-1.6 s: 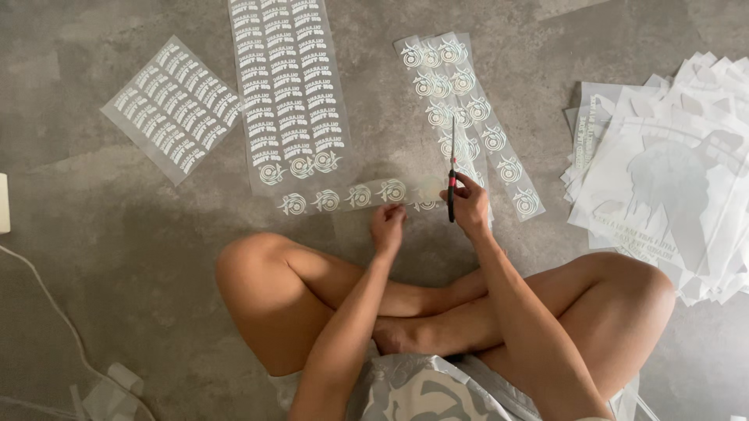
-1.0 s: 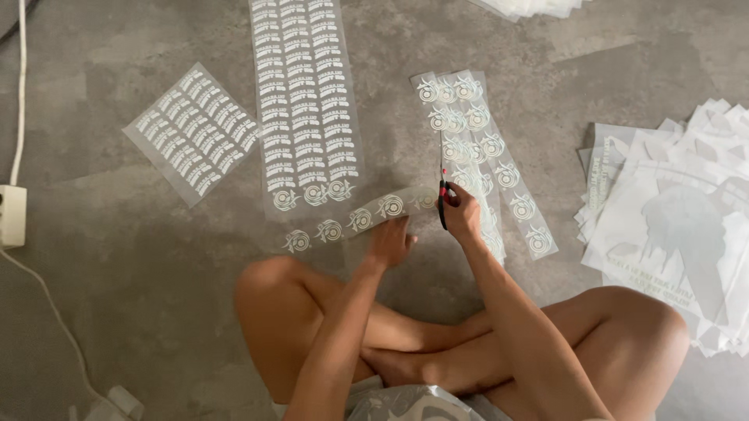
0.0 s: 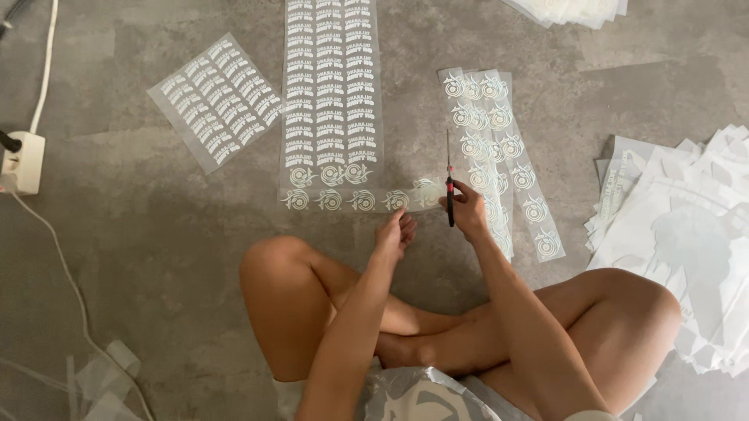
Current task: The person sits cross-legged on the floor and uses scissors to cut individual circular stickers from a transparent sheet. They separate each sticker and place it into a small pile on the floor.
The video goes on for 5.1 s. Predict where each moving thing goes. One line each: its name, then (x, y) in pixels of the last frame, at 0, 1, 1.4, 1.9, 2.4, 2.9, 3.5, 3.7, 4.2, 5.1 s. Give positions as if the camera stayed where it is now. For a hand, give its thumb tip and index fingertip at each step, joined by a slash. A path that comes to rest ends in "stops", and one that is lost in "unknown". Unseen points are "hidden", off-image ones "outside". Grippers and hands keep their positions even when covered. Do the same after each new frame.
red and black scissors: (449, 186) (428, 248) (424, 235) (423, 234) (424, 238) (425, 233) (424, 229) (435, 223) (451, 213) (427, 247)
clear strip of circular stickers: (363, 200) (355, 204) (361, 209) (361, 208) (361, 208) (365, 207) (350, 218) (355, 216) (371, 216) (370, 193)
left hand: (404, 206)/(403, 215) (401, 200)/(396, 203) (406, 207)/(405, 209) (409, 207)/(406, 210) (409, 207)/(407, 212) (406, 207)/(408, 213) (405, 212)/(407, 218) (410, 214)/(411, 220) (424, 220)/(424, 224) (397, 197)/(389, 198)
right hand: (440, 201)/(448, 183) (426, 255)/(421, 254) (421, 239)/(416, 248) (422, 239)/(417, 243) (417, 238)/(414, 241) (419, 235)/(416, 239) (415, 232)/(416, 232) (425, 225)/(429, 222) (434, 224)/(446, 211) (422, 254)/(419, 253)

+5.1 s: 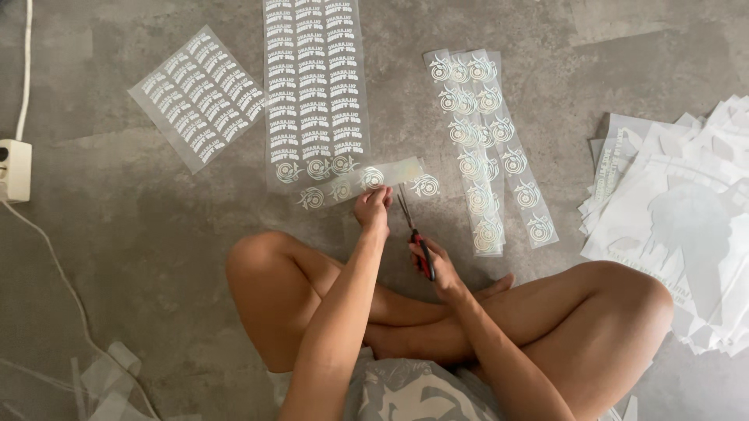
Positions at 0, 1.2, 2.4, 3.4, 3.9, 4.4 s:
red and black scissors: (415, 236) (412, 225) (449, 204) (416, 229) (412, 225) (412, 225)
clear strip of circular stickers: (358, 184) (370, 191) (390, 201) (369, 183) (380, 188) (380, 189)
left hand: (386, 186)/(378, 188) (398, 194)/(394, 198) (391, 207)/(385, 213) (380, 187)/(371, 190) (397, 198)/(389, 201) (395, 196)/(386, 200)
right hand: (410, 245)/(409, 243) (406, 227)/(404, 228) (432, 213)/(446, 200) (411, 239)/(407, 234) (408, 233)/(404, 231) (408, 231)/(405, 230)

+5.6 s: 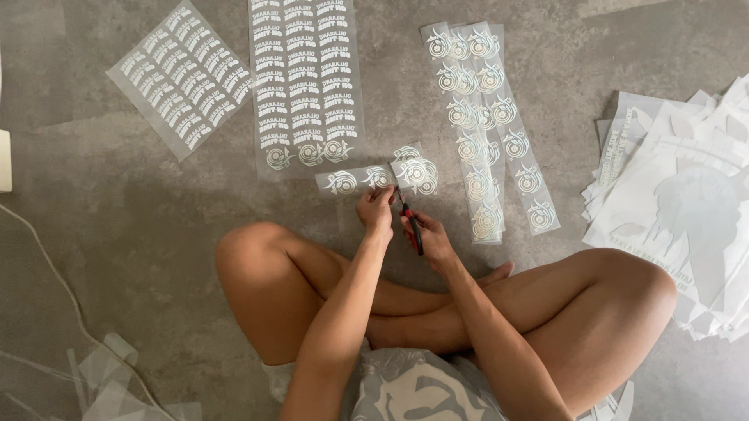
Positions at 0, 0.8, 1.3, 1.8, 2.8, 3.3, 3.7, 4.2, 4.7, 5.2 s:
red and black scissors: (407, 213) (447, 195) (408, 212) (405, 215) (406, 210) (406, 211) (406, 212) (403, 214) (426, 200) (441, 192)
clear strip of circular stickers: (356, 179) (394, 192) (384, 148) (373, 161) (390, 169) (384, 170) (370, 174) (367, 178) (380, 179) hidden
small stack of cut circular stickers: (414, 171) (414, 171) (414, 171) (414, 171) (414, 171) (414, 171) (414, 171) (414, 171) (414, 171) (428, 163)
left hand: (392, 186)/(384, 187) (377, 194)/(376, 202) (376, 160)/(365, 163) (375, 169)/(361, 172) (387, 181)/(376, 179) (384, 179)/(373, 177) (383, 180)/(372, 178) (382, 183)/(372, 181) (389, 184)/(385, 185) (429, 184)/(385, 147)
right hand: (401, 216)/(399, 215) (428, 203)/(443, 190) (406, 220)/(400, 215) (402, 222)/(397, 218) (405, 216)/(400, 214) (403, 217)/(400, 216) (400, 217)/(398, 218) (396, 218)/(396, 217) (415, 204)/(420, 198) (428, 195)/(432, 191)

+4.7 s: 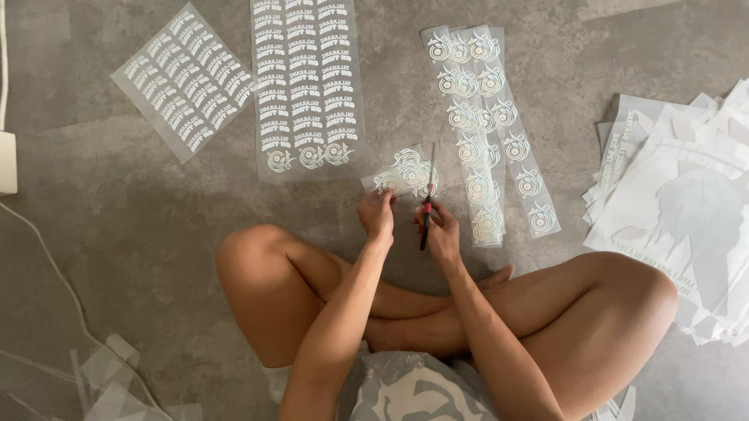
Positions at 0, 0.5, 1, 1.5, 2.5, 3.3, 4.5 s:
red and black scissors: (427, 205) (441, 197) (442, 194) (456, 208) (455, 218) stops
small stack of cut circular stickers: (413, 172) (424, 171) (430, 176) (422, 184) (414, 186) (419, 191) (402, 155)
left hand: (391, 188)/(387, 189) (431, 188)/(387, 151) (418, 202)/(421, 165) (419, 205)/(410, 173) (410, 203)/(401, 182) (408, 212)/(413, 183) (386, 162)/(381, 140)
right hand: (417, 208)/(421, 202) (430, 199)/(433, 195) (431, 195)/(433, 194) (458, 231)/(469, 215) (419, 203)/(429, 176) (418, 202)/(427, 189) (419, 158)/(419, 144)

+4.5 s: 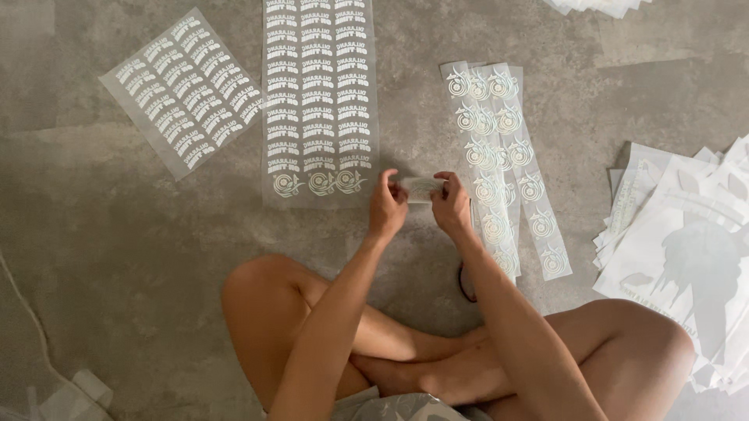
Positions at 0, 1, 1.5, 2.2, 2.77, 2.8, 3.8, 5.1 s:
red and black scissors: (470, 255) (470, 255) (470, 255) (470, 255) (470, 255) (470, 255) (448, 259) (431, 278)
clear strip of circular stickers: (482, 171) (486, 177) (476, 196) (373, 219) (341, 237) (342, 239) (326, 226) (344, 228)
left hand: (401, 194)/(398, 172) (405, 227)/(403, 207) (475, 225)/(475, 235) (337, 197)/(325, 164) (417, 253)/(417, 257) (417, 252)/(419, 252) (394, 231)/(391, 233) (416, 231)/(410, 236)
right hand: (435, 192)/(435, 178) (495, 221)/(515, 214) (505, 233)/(502, 219) (452, 267)/(457, 259) (438, 243)/(438, 230) (438, 245)/(438, 232) (447, 288)/(459, 265) (426, 286)/(423, 288)

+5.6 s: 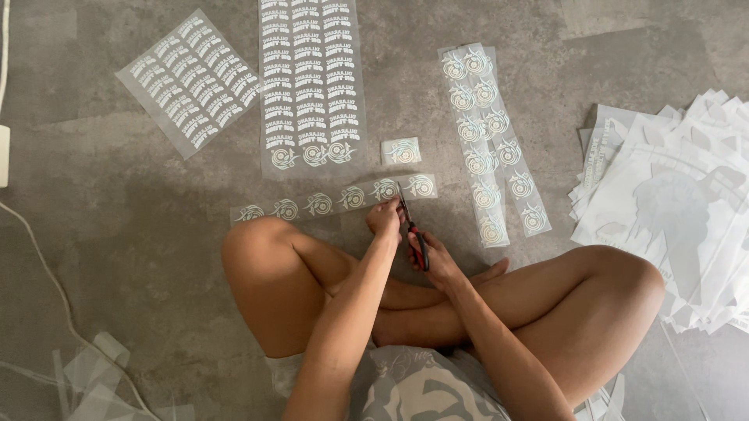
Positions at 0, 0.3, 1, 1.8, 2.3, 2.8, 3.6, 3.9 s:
red and black scissors: (413, 228) (413, 229) (413, 227) (432, 198) (471, 191) (424, 239) (424, 232) (423, 232)
clear strip of circular stickers: (336, 200) (336, 201) (338, 201) (341, 209) (366, 197) stops
left hand: (399, 195)/(395, 202) (401, 196)/(397, 202) (401, 199)/(397, 206) (410, 207)/(410, 211) (402, 199)/(398, 204) (406, 196)/(396, 200) (410, 202)/(399, 206) (410, 201)/(398, 203)
right hand: (410, 234)/(408, 238) (410, 234)/(408, 238) (407, 231)/(408, 235) (418, 207)/(429, 200) (461, 197)/(471, 194) (421, 244)/(420, 250) (422, 238)/(418, 242) (422, 239)/(418, 242)

